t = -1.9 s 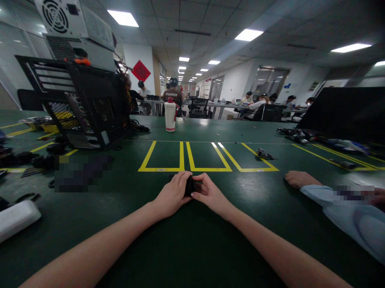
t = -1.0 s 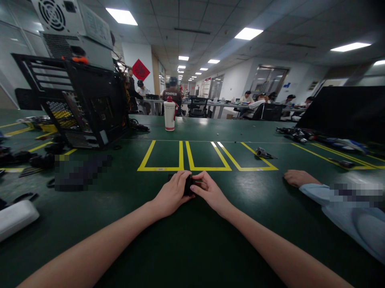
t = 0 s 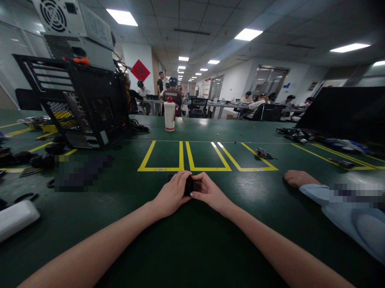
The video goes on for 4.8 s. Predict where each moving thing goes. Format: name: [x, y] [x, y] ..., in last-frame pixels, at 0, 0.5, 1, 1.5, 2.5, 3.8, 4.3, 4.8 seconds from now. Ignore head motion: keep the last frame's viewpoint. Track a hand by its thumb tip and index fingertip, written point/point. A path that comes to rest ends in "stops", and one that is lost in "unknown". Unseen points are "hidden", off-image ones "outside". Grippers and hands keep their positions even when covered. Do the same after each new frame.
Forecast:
black cylindrical plastic part: [188, 186] [188, 186] [188, 186] [188, 185] [183, 173] hidden hidden hidden
left hand: [189, 196]/[192, 174] [189, 196]/[193, 174] [192, 196]/[193, 174] [192, 196]/[193, 174] [191, 180]/[184, 164] unknown
right hand: [192, 196]/[194, 181] [192, 195]/[193, 181] [193, 188]/[192, 178] [193, 189]/[195, 182] [197, 186]/[197, 176] outside outside/[205, 262] outside

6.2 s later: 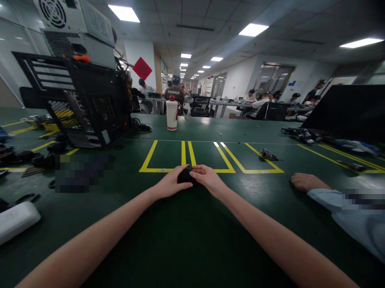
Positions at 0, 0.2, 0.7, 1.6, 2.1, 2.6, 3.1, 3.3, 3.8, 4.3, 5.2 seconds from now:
black cylindrical plastic part: [184, 176] [184, 184] [184, 187] stops
small black screw cap: [191, 174] [193, 179] [193, 183] hidden hidden hidden hidden hidden hidden hidden hidden
left hand: [191, 185]/[191, 166] [191, 196]/[192, 170] [191, 199]/[193, 174] stops
right hand: [191, 174]/[191, 169] [193, 183]/[192, 173] [193, 188]/[191, 177] [192, 187]/[190, 179] [192, 186]/[190, 178] [191, 188]/[191, 181] [191, 194]/[191, 181] [192, 190]/[191, 181] [190, 193]/[190, 180] [191, 189]/[189, 179] [191, 189]/[191, 181]

